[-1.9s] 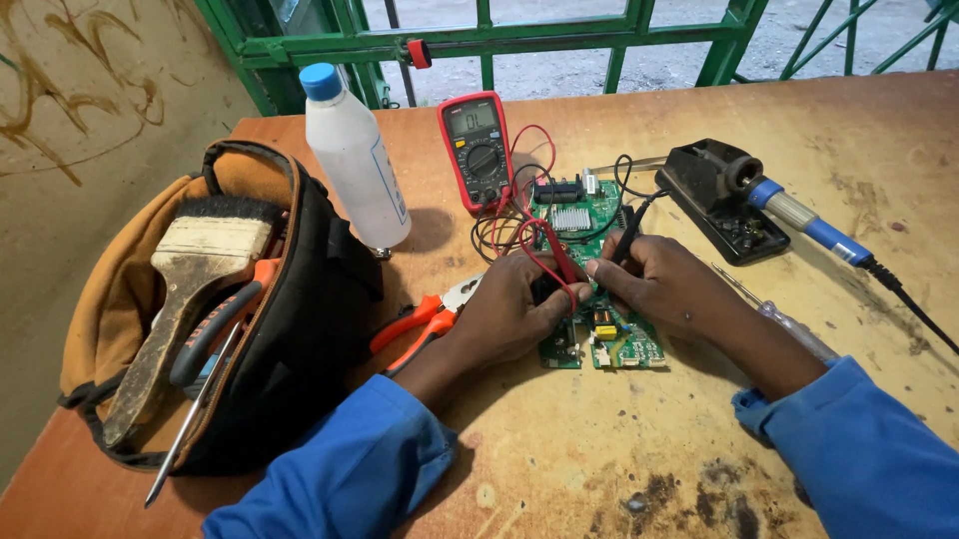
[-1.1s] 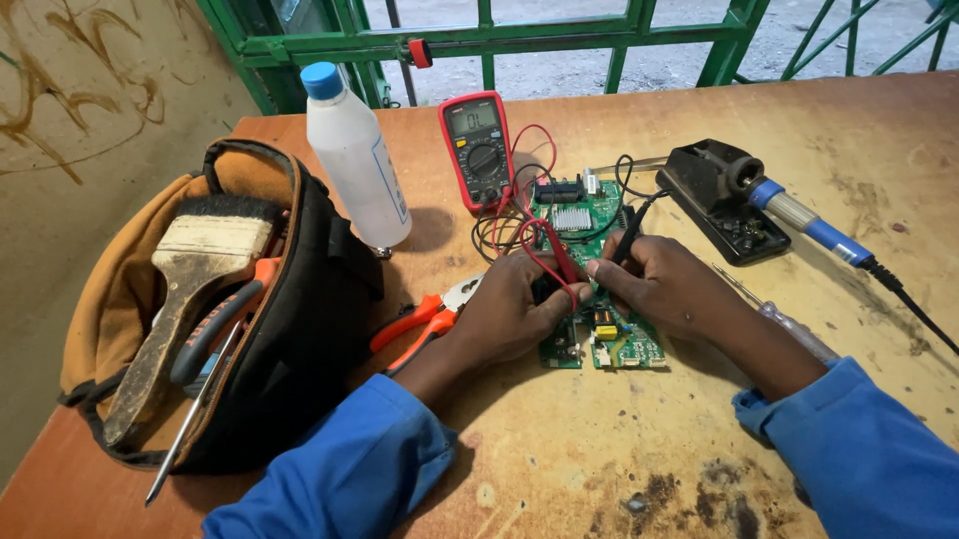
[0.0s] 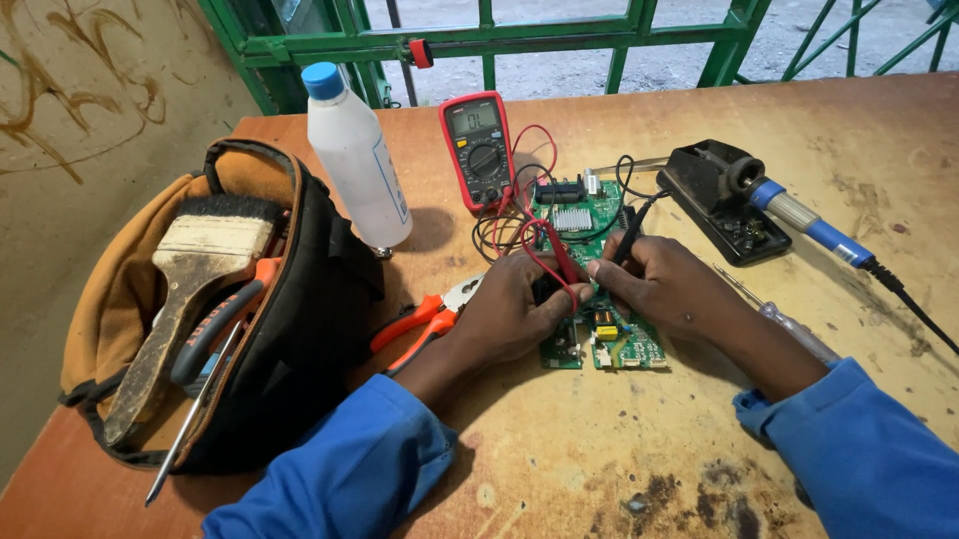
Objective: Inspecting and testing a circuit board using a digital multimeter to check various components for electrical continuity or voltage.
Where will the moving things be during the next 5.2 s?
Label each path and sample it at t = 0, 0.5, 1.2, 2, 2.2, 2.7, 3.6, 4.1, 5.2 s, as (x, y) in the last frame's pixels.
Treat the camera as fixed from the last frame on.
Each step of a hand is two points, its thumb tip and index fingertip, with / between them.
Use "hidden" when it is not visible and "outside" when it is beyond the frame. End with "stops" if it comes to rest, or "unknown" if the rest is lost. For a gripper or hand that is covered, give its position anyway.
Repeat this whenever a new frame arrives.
black multimeter probe: (626, 238) (627, 241) (626, 240) (626, 241) (628, 240) (628, 240) (627, 240) (627, 240) (654, 222)
right hand: (599, 262)/(609, 287) (599, 262)/(612, 288) (603, 262)/(613, 287) (599, 263)/(611, 290) (602, 263)/(614, 290) (602, 264)/(613, 290) (602, 262)/(611, 289) (601, 262)/(612, 288) (626, 223)/(614, 236)

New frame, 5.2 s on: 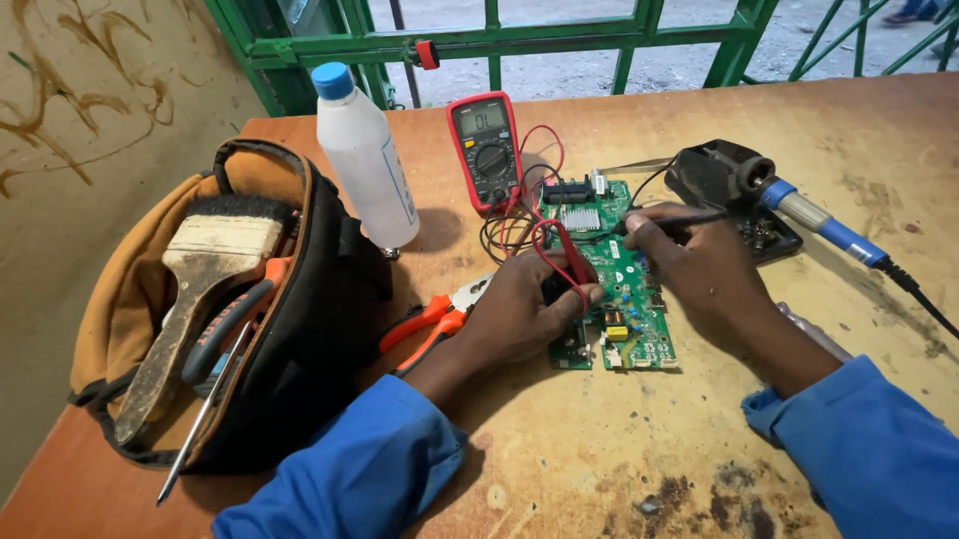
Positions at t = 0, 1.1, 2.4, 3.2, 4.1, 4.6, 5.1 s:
black multimeter probe: (665, 222) (653, 230) (645, 227) stops
right hand: (637, 222)/(624, 236) (620, 248)/(616, 258) (615, 239)/(617, 256) stops

